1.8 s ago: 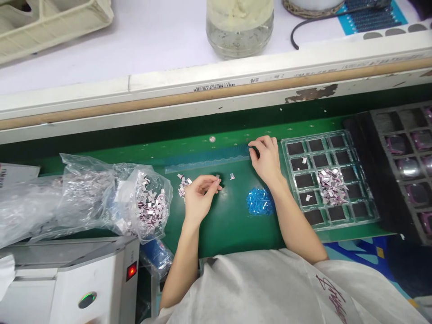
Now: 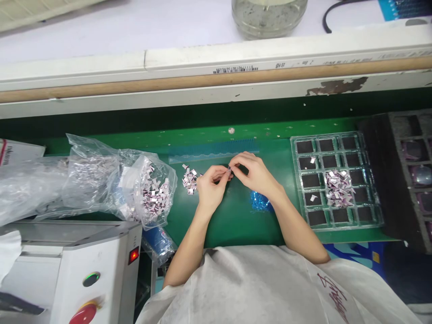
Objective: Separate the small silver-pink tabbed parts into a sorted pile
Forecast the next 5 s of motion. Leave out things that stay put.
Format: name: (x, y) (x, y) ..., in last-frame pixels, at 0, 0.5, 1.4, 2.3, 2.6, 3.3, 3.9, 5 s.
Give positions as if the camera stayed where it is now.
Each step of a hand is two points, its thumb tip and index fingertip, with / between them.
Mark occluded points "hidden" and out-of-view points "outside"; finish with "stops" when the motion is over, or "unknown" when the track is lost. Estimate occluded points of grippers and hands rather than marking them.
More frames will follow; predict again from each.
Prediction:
left hand: (231, 172)/(228, 171) (230, 174)/(226, 170) (193, 171)/(195, 172) (222, 167)/(219, 165) (222, 167)/(219, 166) (228, 172)/(224, 164) (229, 173)/(223, 167) (182, 165)/(187, 164)
right hand: (233, 166)/(231, 172) (233, 167)/(225, 167) (237, 172)/(225, 174) (256, 143)/(250, 138) (256, 141)/(250, 144) (229, 167)/(226, 170) (228, 168)/(225, 171) (253, 143)/(247, 135)

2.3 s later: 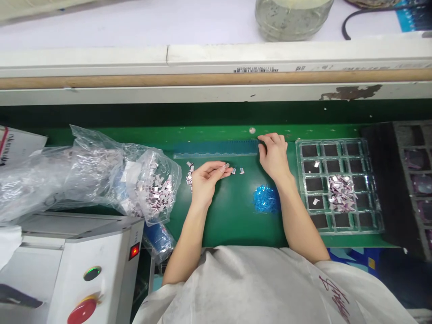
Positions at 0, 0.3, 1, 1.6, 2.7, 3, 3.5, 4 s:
small silver-pink tabbed part: hidden hidden hidden hidden hidden (206, 165) (222, 165) (222, 166)
left hand: (227, 166)/(225, 165) (228, 167)/(225, 165) (233, 172)/(229, 164) (233, 173)/(228, 166) (187, 162)/(191, 162) (203, 165)/(205, 163) (223, 167)/(220, 166) (224, 168)/(221, 167)
right hand: (262, 144)/(256, 140) (262, 143)/(255, 145) (235, 167)/(231, 170) (233, 168)/(230, 171) (258, 144)/(253, 136) (258, 145)/(254, 137) (266, 142)/(261, 138) (278, 159)/(272, 155)

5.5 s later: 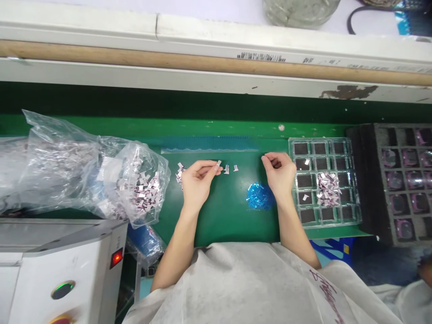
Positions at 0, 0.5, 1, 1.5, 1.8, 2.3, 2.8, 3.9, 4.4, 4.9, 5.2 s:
small silver-pink tabbed part: (219, 163) (229, 168) (229, 169) (231, 168) (228, 168) (228, 167) (227, 168) hidden hidden hidden hidden
left hand: (220, 166)/(217, 164) (230, 170)/(227, 169) (231, 171)/(229, 169) (230, 171)/(228, 169) (228, 172)/(225, 168) (180, 166)/(183, 166) (174, 164)/(178, 161) (225, 169)/(219, 165) (224, 170)/(220, 166) (227, 173)/(221, 166) (196, 170)/(198, 164)
right hand: (265, 156)/(264, 157) (231, 166)/(230, 165) (230, 168)/(229, 167) (232, 164)/(231, 153) (230, 169)/(224, 161) (229, 168)/(224, 164) (254, 140)/(247, 134) (227, 163)/(225, 168) (227, 164)/(226, 168) (227, 168)/(219, 156) (233, 165)/(223, 159)

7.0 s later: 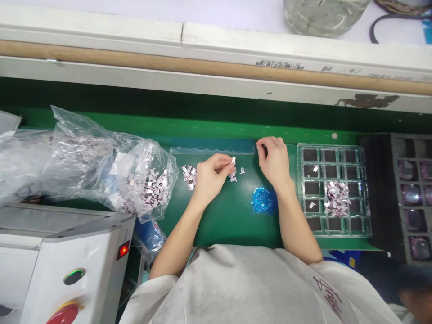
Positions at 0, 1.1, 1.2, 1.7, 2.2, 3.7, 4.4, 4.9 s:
small silver-pink tabbed part: (234, 160) (237, 165) (236, 165) (231, 170) hidden hidden hidden hidden
small silver-pink tabbed part: hidden hidden hidden hidden (217, 170) (226, 167) (229, 169) hidden
left hand: (234, 163)/(232, 162) (239, 168)/(238, 166) (237, 170)/(236, 165) (204, 173)/(207, 170) (216, 170)/(219, 169) (230, 169)/(224, 170) (192, 167)/(195, 160) (186, 168)/(191, 163)
right hand: (261, 146)/(255, 147) (240, 165)/(234, 159) (241, 165)/(234, 159) (235, 164)/(232, 160) (254, 146)/(251, 137) (228, 164)/(225, 166) (235, 168)/(229, 169) (253, 145)/(249, 136)

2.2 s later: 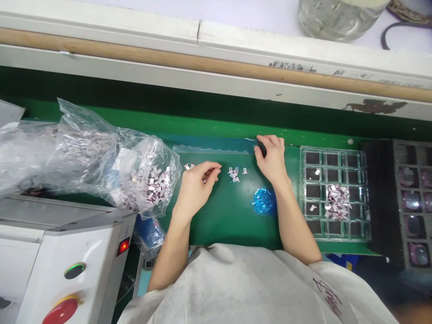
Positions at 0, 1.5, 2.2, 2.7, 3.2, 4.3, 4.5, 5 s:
small silver-pink tabbed part: (219, 169) (228, 167) (232, 169) hidden hidden hidden hidden hidden
small silver-pink tabbed part: hidden hidden hidden hidden (193, 170) (224, 167) stops
left hand: (219, 170)/(222, 169) (233, 169)/(226, 170) (195, 166)/(198, 159) (189, 167)/(193, 162) (192, 169)/(191, 172) (227, 171)/(222, 171) stops
right hand: (257, 147)/(254, 138) (231, 164)/(229, 166) (238, 168)/(232, 169) (256, 146)/(253, 137) (257, 146)/(253, 145) (227, 167)/(225, 168) stops

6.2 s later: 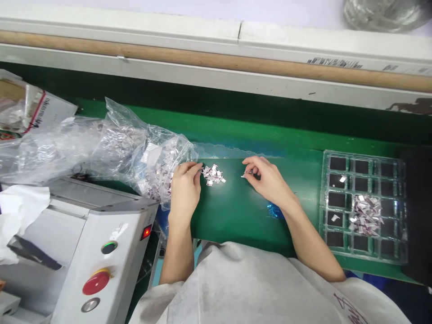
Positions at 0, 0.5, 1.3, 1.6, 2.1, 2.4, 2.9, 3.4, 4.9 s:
small silver-pink tabbed part: hidden (207, 168) (241, 167) (244, 168) (244, 168) (244, 172) hidden hidden hidden
left hand: (199, 171)/(206, 165) (207, 171)/(204, 165) (245, 169)/(240, 167) (246, 170)/(240, 169) (247, 171)/(242, 169) (234, 172)/(230, 163) (209, 169)/(212, 168) (207, 168)/(211, 169) (236, 170)/(232, 172)
right hand: (248, 174)/(242, 167) (272, 147)/(267, 141) (261, 154)/(260, 154) (248, 165)/(245, 164) (245, 167)/(242, 163) (247, 170)/(242, 161) (254, 160)/(251, 156) (269, 146)/(265, 141) (240, 167)/(237, 167)

